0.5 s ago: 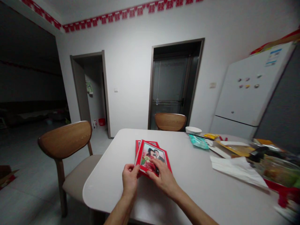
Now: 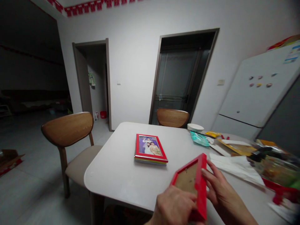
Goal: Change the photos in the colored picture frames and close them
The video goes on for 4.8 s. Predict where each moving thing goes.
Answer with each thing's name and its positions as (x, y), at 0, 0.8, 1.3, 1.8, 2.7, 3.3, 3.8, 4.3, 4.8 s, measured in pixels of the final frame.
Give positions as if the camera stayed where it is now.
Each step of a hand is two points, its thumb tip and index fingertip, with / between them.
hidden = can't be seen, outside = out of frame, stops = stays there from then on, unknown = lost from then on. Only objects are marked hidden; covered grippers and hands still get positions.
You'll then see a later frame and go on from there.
red picture frame: (189, 184) (156, 192) (154, 181) (153, 179) (151, 181) (153, 183) (152, 181) (155, 184) (160, 188)
brown backing board with stand: (187, 180) (155, 187) (153, 178) (152, 177) (149, 180) (150, 180) (150, 178) (152, 180) (136, 176)
left hand: (198, 215)/(203, 215) outside/(155, 198) (144, 194)/(141, 175) (143, 192)/(140, 173) (136, 189)/(138, 172) (136, 189)/(139, 173) (136, 190)/(139, 173) (139, 186)/(139, 173) (128, 169)/(130, 170)
right hand: (201, 167)/(203, 158) (169, 178)/(167, 171) (166, 176)/(162, 172) (165, 173)/(162, 172) (147, 163)/(147, 164) (151, 183)/(146, 177) (152, 195)/(149, 196) (157, 184)/(153, 175) (149, 175)/(147, 168)

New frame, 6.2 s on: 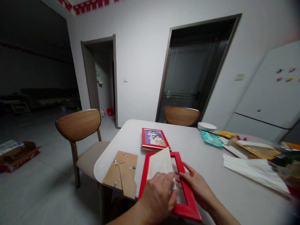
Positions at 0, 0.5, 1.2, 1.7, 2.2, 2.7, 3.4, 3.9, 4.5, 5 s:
red picture frame: (168, 182) (174, 185) (172, 183) (172, 183) (172, 184) (171, 181) (168, 180) (168, 180) (168, 180) (165, 176)
brown backing board with stand: (122, 171) (122, 171) (122, 171) (122, 171) (122, 171) (122, 171) (122, 170) (128, 171) (166, 178) (164, 175)
photo of couple in red dress and dark suit: (160, 166) (149, 175) (150, 175) (148, 156) (174, 180) (169, 177) (168, 178) (168, 178) hidden hidden
left hand: (173, 190)/(176, 174) (131, 181)/(133, 170) (148, 198)/(153, 177) (145, 169)/(146, 158) (154, 183)/(150, 168) (161, 214)/(163, 193) (114, 193)/(117, 170) (119, 187)/(122, 172) (164, 198)/(163, 185) (164, 211)/(162, 192)
right hand: (178, 171)/(181, 161) (187, 176)/(186, 170) (159, 171)/(156, 167) (157, 164)/(153, 165) (184, 170)/(178, 164) (178, 169)/(174, 166) (145, 175)/(144, 169) (139, 186)/(134, 171) (185, 194)/(176, 182) (177, 180)/(173, 175)

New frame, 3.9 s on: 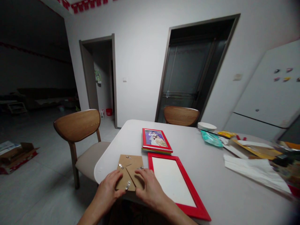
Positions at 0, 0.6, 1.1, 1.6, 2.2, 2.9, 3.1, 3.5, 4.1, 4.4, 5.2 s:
red picture frame: (172, 182) (172, 182) (168, 179) (168, 178) (166, 178) (165, 178) (165, 180) (165, 180) (166, 187) (167, 185) (206, 179)
brown backing board with stand: (130, 173) (169, 180) (167, 177) (167, 177) (166, 176) (165, 177) (164, 177) (163, 179) (164, 185) (166, 183) hidden
photo of couple in red dress and dark suit: (171, 180) hidden hidden hidden hidden hidden hidden hidden hidden hidden (207, 178)
left hand: (121, 189)/(124, 174) (168, 200)/(165, 187) (168, 214)/(165, 194) (167, 211)/(163, 193) (163, 208)/(159, 195) (160, 208)/(158, 195) (160, 209)/(158, 198) (159, 211)/(157, 198) (161, 224)/(159, 200) (168, 221)/(167, 198) (197, 192)/(185, 169)
right hand: (141, 188)/(136, 173) (188, 196)/(179, 183) (180, 182)/(175, 176) (180, 177)/(176, 174) (173, 205)/(164, 195) (161, 178)/(156, 172) (155, 173)/(152, 173) (156, 166)/(154, 165) (160, 157)/(161, 160) (178, 158)/(175, 157) (217, 172)/(218, 168)

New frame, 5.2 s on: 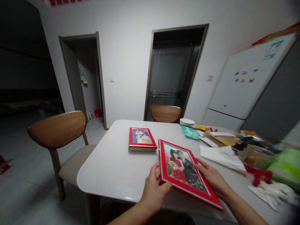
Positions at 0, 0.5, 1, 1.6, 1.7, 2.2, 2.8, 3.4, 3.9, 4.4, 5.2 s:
red picture frame: (142, 137) (142, 137) (139, 138) (147, 137) (150, 144) (159, 186) (146, 176) (143, 175) stops
brown backing board with stand: hidden hidden hidden hidden hidden (157, 188) (145, 178) (138, 175) (135, 175) (131, 175) (136, 177)
purple wedding photo with beige paper insert: (142, 137) (142, 137) (139, 137) (147, 137) (148, 143) hidden hidden hidden hidden hidden hidden
left hand: (174, 184)/(164, 164) (178, 188)/(175, 175) (139, 170)/(140, 160) (138, 162)/(139, 154) (143, 156)/(142, 150) (145, 169)/(147, 163) (127, 173)/(125, 160) (129, 177)/(127, 161) stops
right hand: (192, 163)/(194, 159) (196, 160)/(196, 157) (150, 141)/(154, 143) (157, 135)/(160, 131) (157, 140)/(162, 133) (147, 198)/(137, 184) (128, 200)/(121, 187) (154, 168)/(151, 169) (131, 166)/(130, 169) (148, 190)/(141, 189) (139, 160)/(138, 155)

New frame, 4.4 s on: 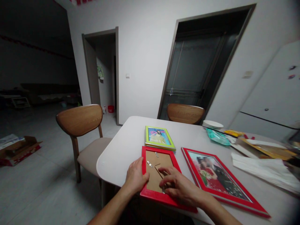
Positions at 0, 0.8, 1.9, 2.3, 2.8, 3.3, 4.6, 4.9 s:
red picture frame: (163, 175) (164, 177) (167, 178) (169, 178) (170, 177) stops
brown backing board with stand: (161, 172) (162, 175) (135, 161) (131, 167) (129, 165) stops
purple wedding photo with beige paper insert: hidden hidden (165, 174) (165, 174) (167, 168) (145, 163) (148, 151) (157, 161)
left hand: (147, 173)/(145, 157) (147, 173)/(144, 158) (125, 155)/(125, 158) (117, 160)/(118, 155) (192, 199)/(188, 173) (134, 166)/(132, 154) (147, 169)/(151, 153) (154, 164)/(150, 153)
right hand: (171, 191)/(162, 188) (158, 157)/(156, 153) (174, 165)/(173, 159) (182, 170)/(182, 159) (183, 161)/(184, 152) (187, 170)/(184, 162) (156, 150)/(151, 145) (166, 158)/(161, 154)

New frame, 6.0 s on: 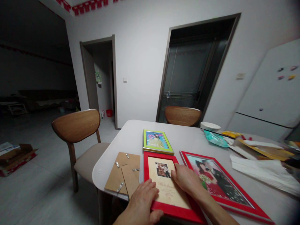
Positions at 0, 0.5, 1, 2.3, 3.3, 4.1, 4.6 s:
red picture frame: (167, 184) (169, 185) (169, 185) (160, 178) stops
brown backing board with stand: (124, 174) (127, 173) (153, 176) (160, 175) (162, 179) stops
left hand: (160, 216)/(159, 193) (119, 197)/(120, 177) (156, 203)/(153, 178) (160, 220)/(155, 200) (157, 216)/(153, 200) (157, 217)/(153, 198) (156, 216)/(153, 197)
right hand: (175, 170)/(175, 170) (128, 195)/(130, 180) (171, 193)/(161, 176) (166, 206)/(158, 198) (172, 178)/(171, 181) (174, 175)/(171, 176) (173, 174)/(170, 174)

